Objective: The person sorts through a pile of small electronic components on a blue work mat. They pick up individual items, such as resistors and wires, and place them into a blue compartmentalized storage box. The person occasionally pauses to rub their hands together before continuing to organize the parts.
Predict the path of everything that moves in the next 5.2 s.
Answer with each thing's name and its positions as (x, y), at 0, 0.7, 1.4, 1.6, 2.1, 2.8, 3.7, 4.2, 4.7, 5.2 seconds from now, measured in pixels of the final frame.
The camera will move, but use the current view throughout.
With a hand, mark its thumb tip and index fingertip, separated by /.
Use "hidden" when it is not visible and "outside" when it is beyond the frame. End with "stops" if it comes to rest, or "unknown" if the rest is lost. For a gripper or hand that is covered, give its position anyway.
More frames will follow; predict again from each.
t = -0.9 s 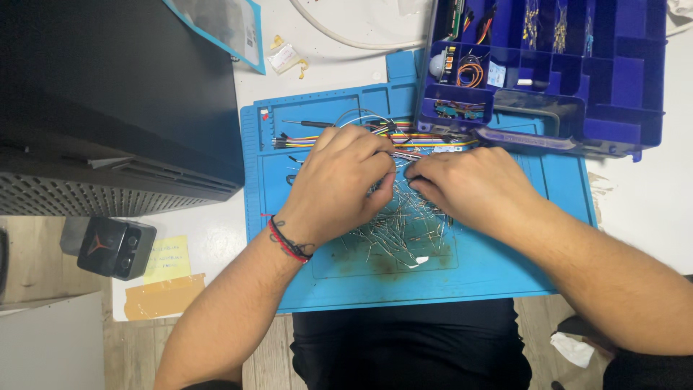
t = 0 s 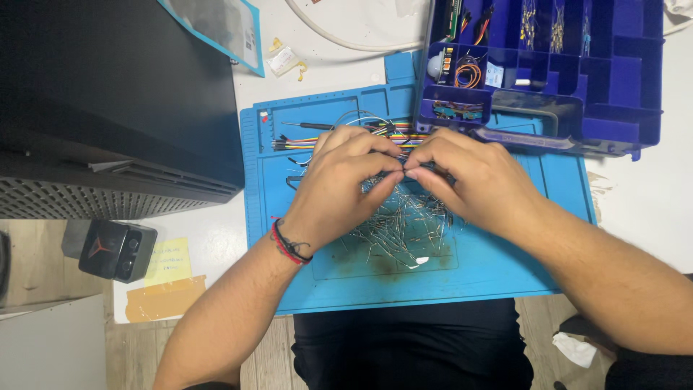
small black capacitor: (404, 170) (411, 166) (403, 162) (403, 161) (403, 160) hidden hidden hidden (524, 74) (524, 74)
left hand: (395, 176)/(399, 174) (390, 163)/(389, 162) (396, 168)/(397, 167) (395, 165)/(399, 162) (397, 160)/(399, 157) (407, 172)/(398, 165) (404, 160)/(393, 157) (398, 154)/(390, 157) (345, 132)/(361, 129) (303, 141)/(310, 134)
right hand: (418, 169)/(415, 168) (426, 167)/(426, 173) (418, 170)/(416, 165) (420, 165)/(413, 161) (417, 167)/(414, 157) (423, 163)/(424, 159) (548, 74)/(553, 67) (540, 80)/(545, 69) (551, 68)/(550, 65) (562, 46)/(563, 60)

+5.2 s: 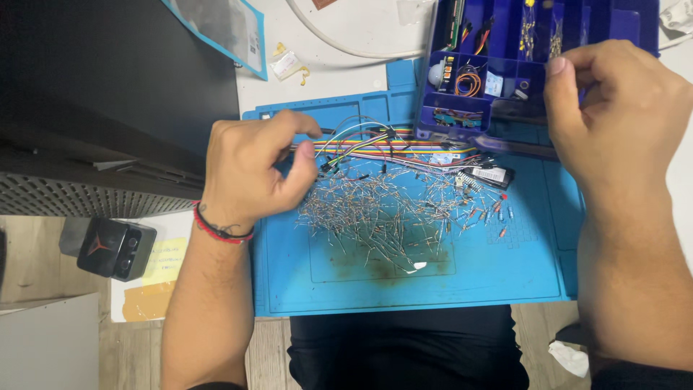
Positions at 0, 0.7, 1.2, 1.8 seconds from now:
black jumper wire: hidden (301, 188) (379, 174) (400, 173)
left hand: (306, 146)/(313, 140) (281, 195)/(281, 197) (357, 170)/(351, 184) (388, 175)/(393, 173)
right hand: (560, 60)/(561, 73) (565, 63)/(561, 90) (423, 178)/(428, 159) (413, 178)/(417, 177)

